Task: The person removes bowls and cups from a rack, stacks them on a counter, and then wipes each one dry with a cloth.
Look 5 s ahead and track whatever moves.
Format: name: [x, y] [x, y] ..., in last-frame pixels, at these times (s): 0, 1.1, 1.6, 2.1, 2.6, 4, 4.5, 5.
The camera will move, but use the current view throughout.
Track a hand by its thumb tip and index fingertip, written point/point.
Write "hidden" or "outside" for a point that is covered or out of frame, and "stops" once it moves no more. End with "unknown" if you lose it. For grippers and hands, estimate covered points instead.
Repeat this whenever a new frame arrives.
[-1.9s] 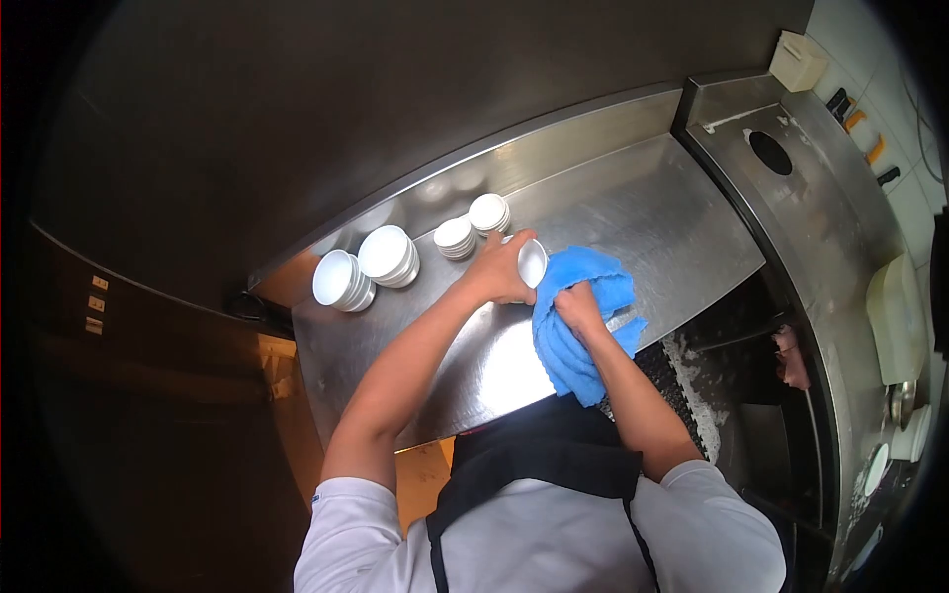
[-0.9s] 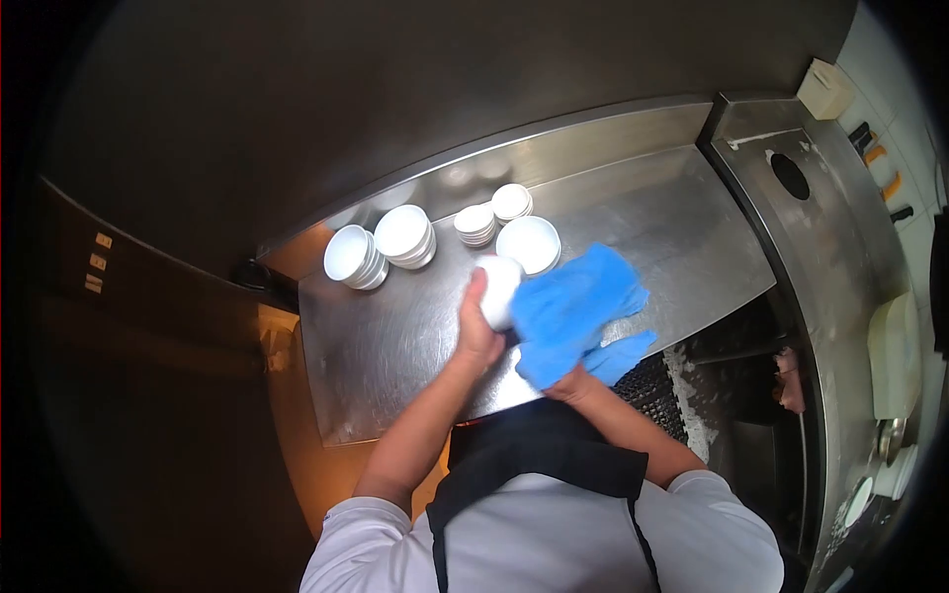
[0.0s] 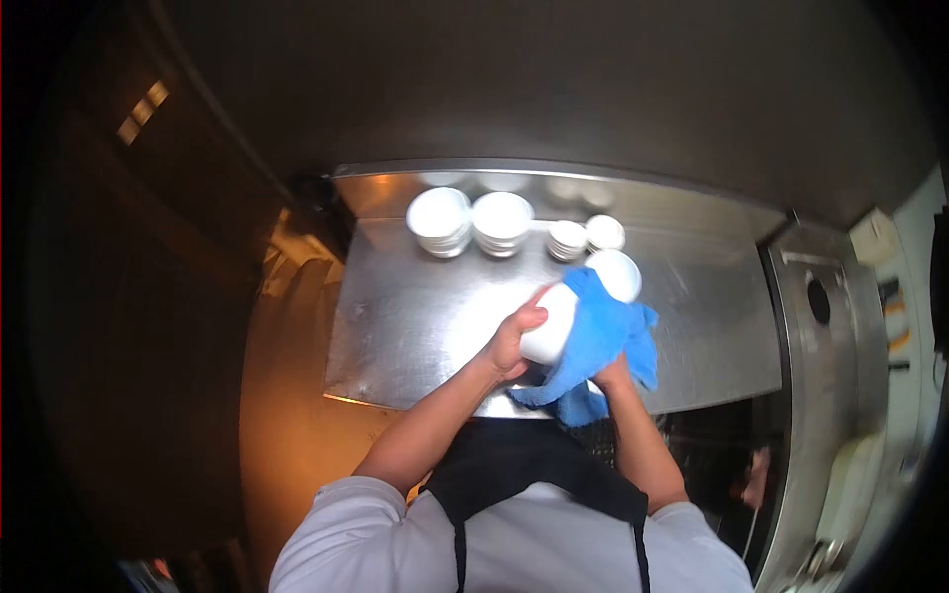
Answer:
blue cloth: [596, 341] [498, 350] [511, 345] [499, 352] [561, 354] [698, 356] [649, 355] [634, 343]
white bowl: [550, 323] [481, 311] [497, 285] [493, 298] [528, 305] [502, 213] stops
left hand: [549, 315]/[572, 298] [472, 278]/[495, 282] [486, 275]/[505, 264] [481, 272]/[507, 281] [488, 291]/[514, 292] [565, 272]/[574, 248] [616, 299]/[607, 302] [616, 310]/[608, 314]
right hand: [567, 341]/[577, 310] [468, 342]/[464, 330] [470, 330]/[478, 307] [467, 349]/[473, 330] [574, 325]/[587, 313] [772, 331]/[754, 341] [684, 332]/[666, 325] [646, 309]/[632, 300]

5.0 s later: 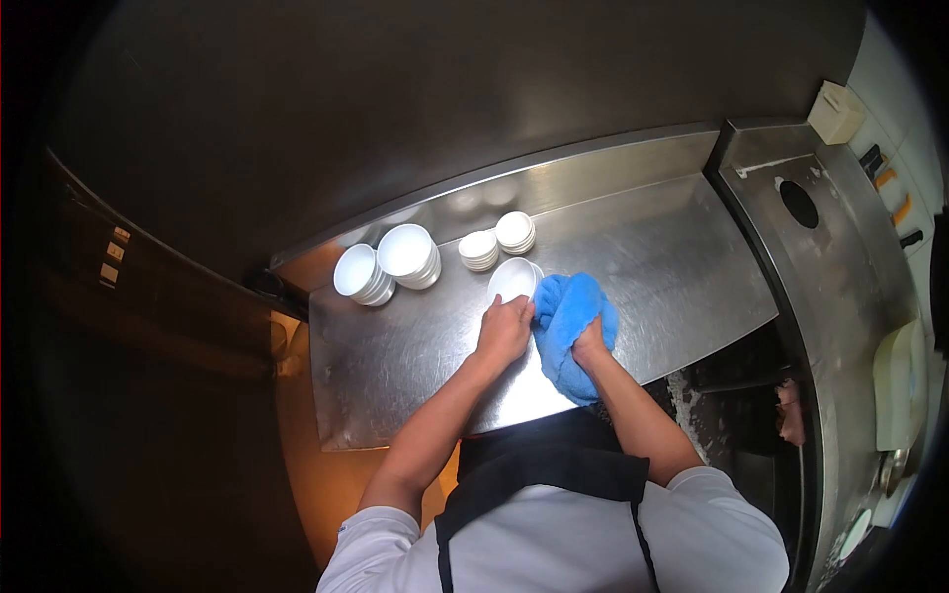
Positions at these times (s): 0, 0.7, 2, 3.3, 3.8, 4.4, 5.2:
blue cloth: [572, 329] [577, 327] [512, 344] [494, 348] [476, 363] [487, 357] [503, 358]
white bowl: [513, 282] [511, 285] [459, 306] [450, 320] [426, 336] [443, 329] [436, 335]
left hand: [531, 305]/[528, 311] [514, 300]/[511, 310] [448, 299]/[460, 278] [430, 344]/[463, 321] [408, 347]/[456, 329] [413, 324]/[443, 306] [413, 319]/[449, 313]
right hand: [570, 292]/[560, 286] [557, 305]/[560, 283] [467, 350]/[471, 338] [450, 359]/[454, 344] [473, 398]/[482, 359] [445, 386]/[429, 355] [462, 380]/[444, 357]

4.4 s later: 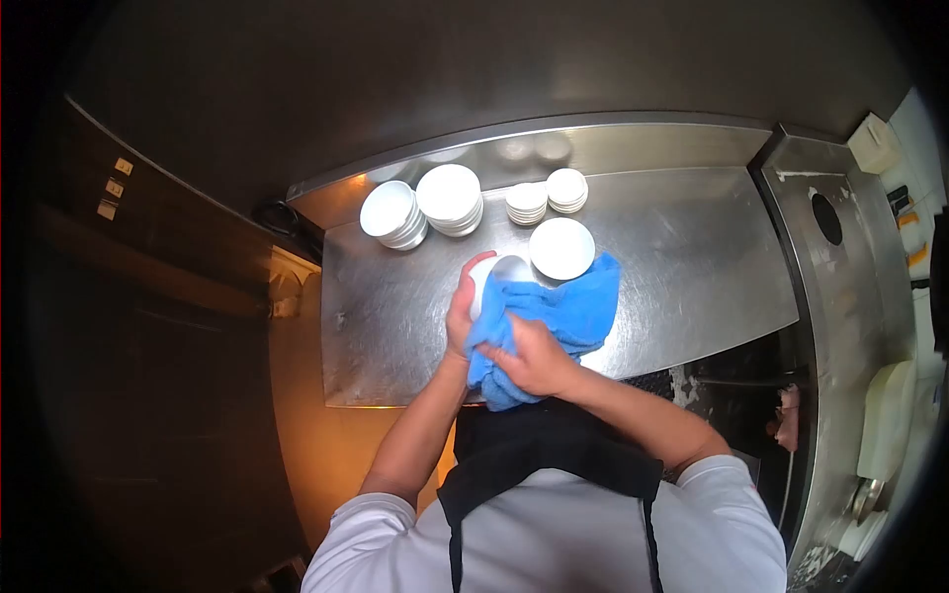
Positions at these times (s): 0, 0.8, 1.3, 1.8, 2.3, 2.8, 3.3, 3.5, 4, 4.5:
blue cloth: [546, 320] [554, 323] [544, 323] [556, 307] [586, 336] [648, 280] [673, 276] [627, 288] [580, 276] [566, 299]
white bowl: [497, 285] [486, 290] [484, 302] [515, 278] [542, 275] [446, 186] stops
white bowl: [562, 248] [562, 248] [562, 248] [562, 248] [562, 248] [562, 248] [560, 244] [554, 253] [532, 281] [512, 281]
left hand: [465, 275]/[496, 259] [462, 269]/[500, 267] [462, 272]/[508, 273] [476, 284]/[500, 270] [538, 319]/[548, 308] [455, 216]/[456, 219] [559, 282]/[555, 273] [562, 267]/[564, 273] [512, 266]/[521, 275] [503, 253]/[518, 232]
right hand: [494, 349]/[480, 312] [506, 342]/[491, 316] [511, 359]/[480, 325] [579, 269]/[577, 255] [577, 267]/[545, 276] [693, 242]/[657, 237] [720, 255]/[701, 245] [605, 278]/[615, 258] [554, 266]/[553, 251] [510, 322]/[507, 283]

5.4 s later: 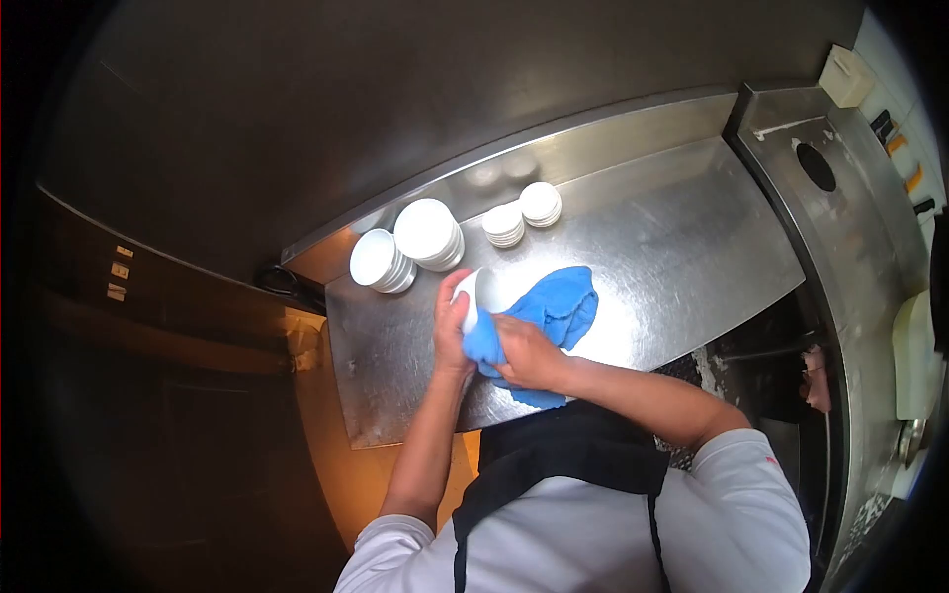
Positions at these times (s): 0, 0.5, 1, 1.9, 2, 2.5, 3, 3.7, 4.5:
blue cloth: [543, 320] [544, 317] [542, 319] [588, 298] [563, 325] [545, 293] [535, 304] [614, 253] [632, 268]
white bowl: [473, 301] [473, 300] [476, 319] [485, 280] [481, 275] [493, 273] [486, 272] [413, 223] [421, 226]
left hand: [455, 287]/[472, 273] [441, 289]/[473, 276] [443, 290]/[478, 288] [462, 299]/[488, 277] [468, 295]/[490, 274] [487, 302]/[506, 282] [498, 300]/[506, 285] [425, 251]/[429, 251] [508, 228]/[485, 212]
right hand: [498, 358]/[477, 327] [505, 355]/[481, 327] [502, 360]/[474, 332] [536, 285]/[537, 274] [526, 291]/[530, 276] [533, 280]/[531, 272] [519, 282]/[526, 264] [684, 207]/[637, 192] [672, 228]/[636, 226]

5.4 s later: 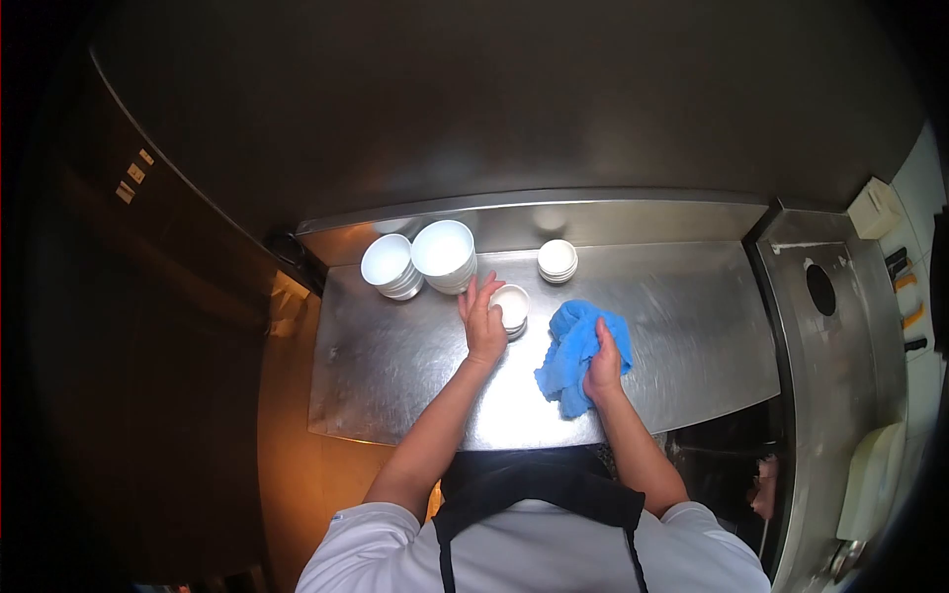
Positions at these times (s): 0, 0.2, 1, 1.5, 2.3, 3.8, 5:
blue cloth: [578, 353] [578, 354] [578, 358] [574, 364] [552, 370] [589, 359] [594, 357]
stack of small white cups: [510, 313] [509, 313] [539, 309] stops
small white cup: [510, 305] [509, 307] [508, 304] [505, 337] [496, 352] [457, 325] [462, 321]
small white cup: hidden hidden hidden [504, 311] [504, 311] [504, 311] [574, 328]
left hand: [495, 308]/[501, 284] [497, 310]/[502, 289] [496, 297]/[500, 279] [486, 310]/[517, 306] [491, 334]/[518, 340] [468, 346]/[466, 338] [564, 333]/[568, 328]
right hand: [600, 320]/[577, 319] [600, 321]/[576, 319] [606, 326]/[581, 321] [576, 358]/[568, 345] [507, 406]/[494, 369] [634, 323]/[620, 321] [608, 341]/[606, 330]

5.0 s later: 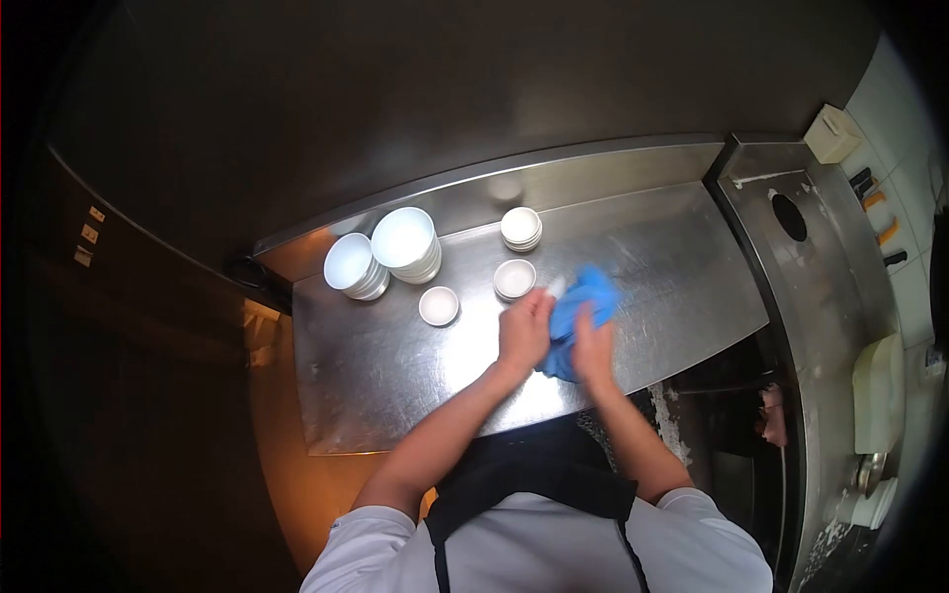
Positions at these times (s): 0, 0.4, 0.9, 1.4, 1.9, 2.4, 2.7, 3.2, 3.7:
blue cloth: [578, 317] [555, 328] [567, 321] [558, 333] [552, 332] [554, 330] [551, 335] [556, 331] [573, 326]
small white cup: [553, 291] [528, 302] [504, 316] [514, 307] [499, 309] [503, 318] [511, 321] [531, 322] [432, 304]
left hand: [543, 298]/[546, 293] [508, 301]/[524, 290] [488, 295]/[519, 292] [506, 301]/[521, 296] [492, 304]/[512, 296] [500, 301]/[521, 297] [491, 302]/[519, 305] [534, 344]/[535, 336] [442, 323]/[440, 318]
right hand: [590, 298]/[586, 288] [557, 297]/[548, 301] [559, 303]/[567, 288] [509, 366]/[505, 327] [502, 363]/[499, 323] [510, 356]/[509, 324] [535, 343]/[529, 331] [559, 302]/[546, 310] [625, 278]/[605, 280]

